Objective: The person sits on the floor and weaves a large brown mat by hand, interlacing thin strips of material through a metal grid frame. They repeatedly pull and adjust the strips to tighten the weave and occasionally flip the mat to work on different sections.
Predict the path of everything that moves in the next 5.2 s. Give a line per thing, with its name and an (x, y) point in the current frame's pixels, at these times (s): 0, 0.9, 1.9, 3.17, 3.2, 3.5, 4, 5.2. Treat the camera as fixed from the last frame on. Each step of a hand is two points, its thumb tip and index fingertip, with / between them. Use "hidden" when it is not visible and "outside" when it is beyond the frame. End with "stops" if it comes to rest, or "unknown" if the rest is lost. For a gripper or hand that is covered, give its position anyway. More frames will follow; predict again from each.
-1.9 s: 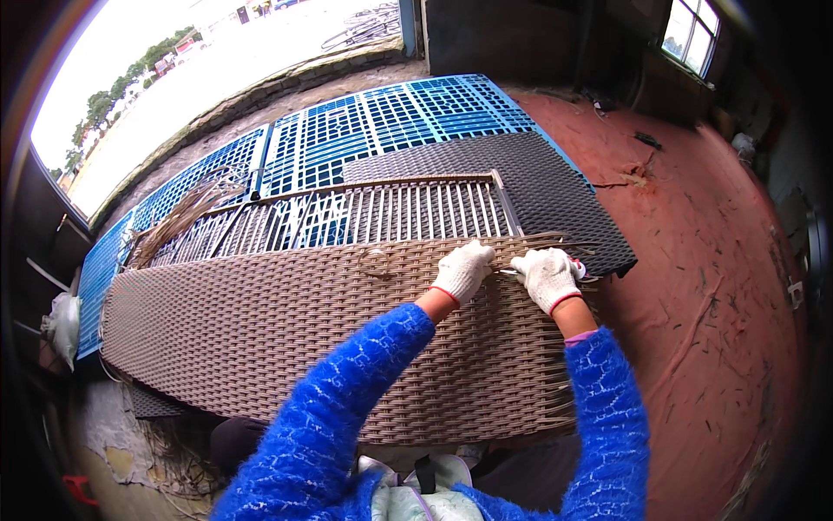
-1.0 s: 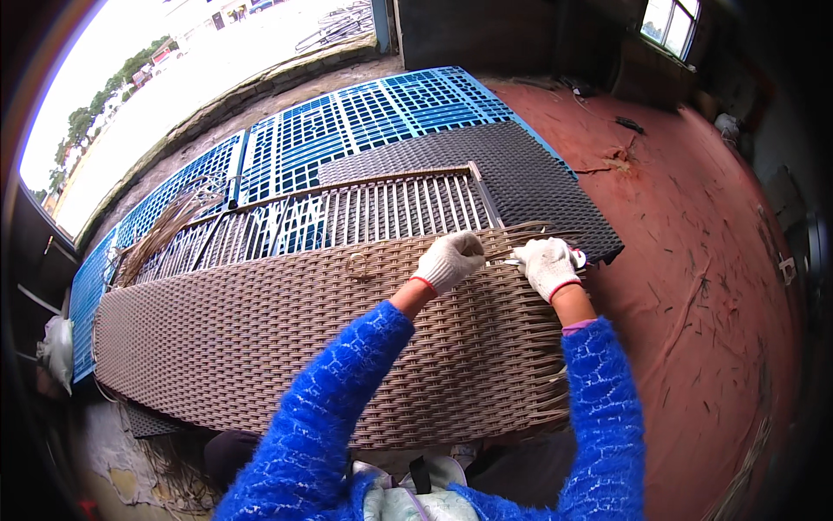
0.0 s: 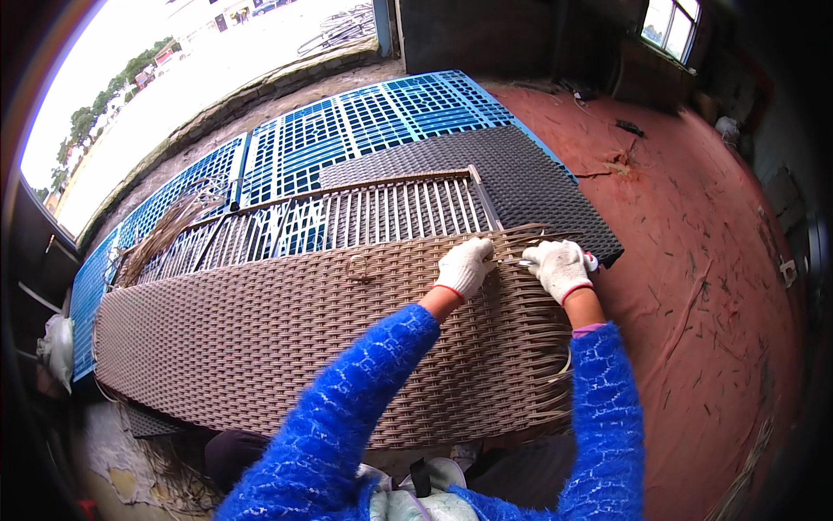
small bunch of brown strip offcuts: (361, 270) (361, 270) (362, 291) hidden hidden hidden hidden hidden
left hand: (493, 263)/(492, 258) (344, 256)/(363, 246) (369, 286)/(369, 290) (349, 259)/(349, 244) (350, 259)/(349, 243) (350, 260)/(348, 245) (354, 244)/(346, 247) (372, 276)/(382, 262)
right hand: (528, 267)/(530, 260) (504, 242)/(507, 251) (504, 237)/(509, 247) (591, 400)/(591, 403) (595, 398)/(598, 399) (552, 265)/(543, 250) (523, 219)/(508, 221) (402, 268)/(390, 263)

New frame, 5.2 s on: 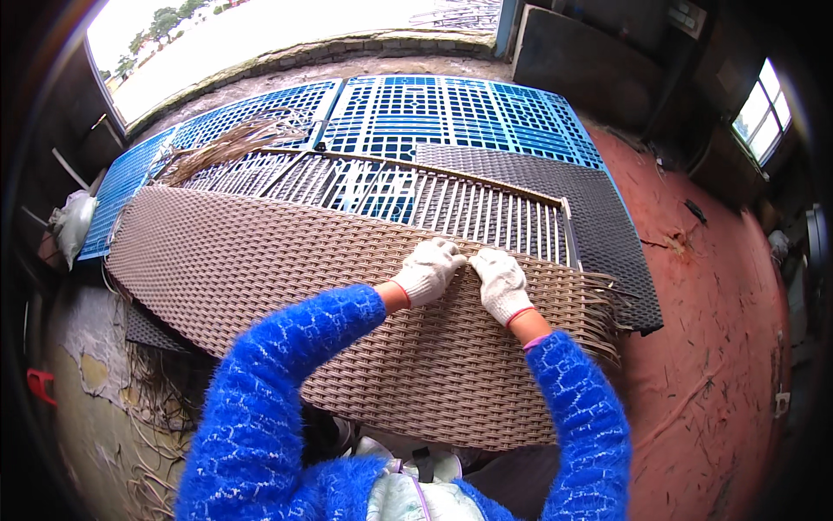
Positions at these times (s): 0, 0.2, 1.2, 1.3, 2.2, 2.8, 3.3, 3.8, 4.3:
left hand: (450, 270)/(463, 260) (446, 280)/(461, 270) (382, 219)/(377, 217) (385, 217)/(377, 217) (384, 218)/(373, 221) (385, 217)/(375, 221) (380, 219)/(371, 221) (515, 283)/(523, 263) (482, 294)/(494, 283)
right hand: (480, 273)/(470, 263) (492, 289)/(480, 278) (619, 281)/(606, 278) (619, 283)/(606, 281) (597, 295)/(602, 302) (624, 271)/(615, 269) (617, 291)/(610, 284) (565, 287)/(552, 271) (554, 306)/(541, 291)

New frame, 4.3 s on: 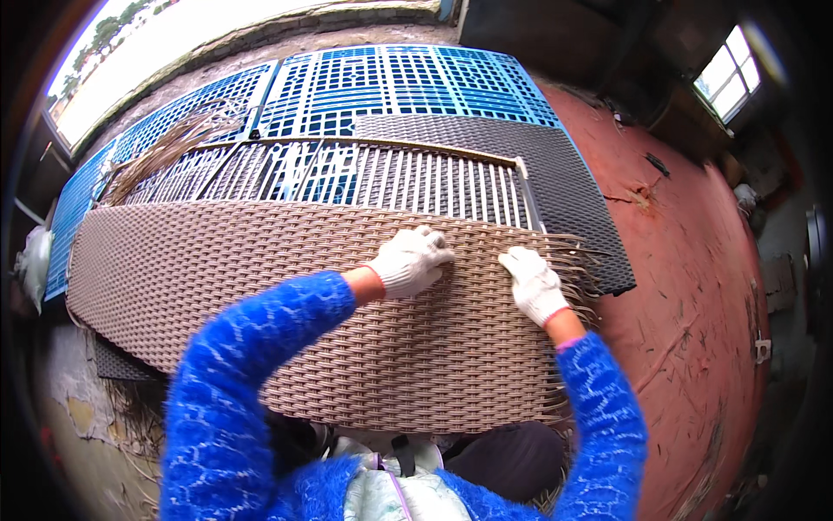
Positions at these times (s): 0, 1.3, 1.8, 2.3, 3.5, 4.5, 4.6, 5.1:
large brown woven mat: (310, 305) (276, 294) (272, 282) (270, 294) (286, 305) (258, 300) (253, 294) (238, 287)
left hand: (439, 271)/(451, 258) (329, 224)/(340, 209) (328, 232)/(337, 220) (324, 266)/(333, 245) (208, 375)/(206, 360) (217, 368)/(242, 366) (212, 364)/(235, 365) (259, 366)/(292, 376)
right hand: (519, 275)/(503, 260) (400, 224)/(390, 209) (355, 222)/(349, 211) (358, 273)/(348, 262) (499, 353)/(489, 333) (491, 421)/(481, 364) (491, 418)/(482, 359) (518, 383)/(521, 340)

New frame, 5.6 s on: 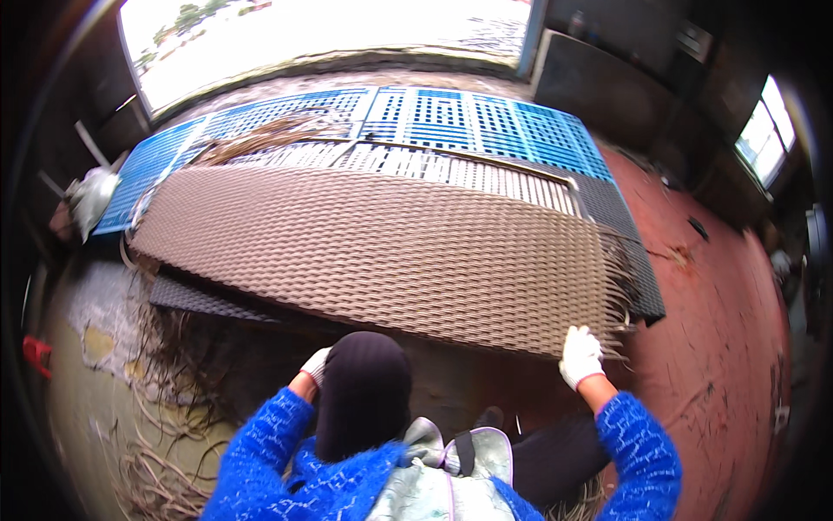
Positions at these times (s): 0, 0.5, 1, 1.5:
large brown woven mat: (380, 250) (390, 255) (366, 246) (358, 235)
left hand: (344, 358)/(352, 356) (330, 369)/(337, 370) (340, 373)/(346, 374) (343, 377)/(348, 378)
right hand: (573, 343)/(575, 338) (568, 353)/(574, 343) (569, 358)/(573, 353) (559, 357)/(568, 348)

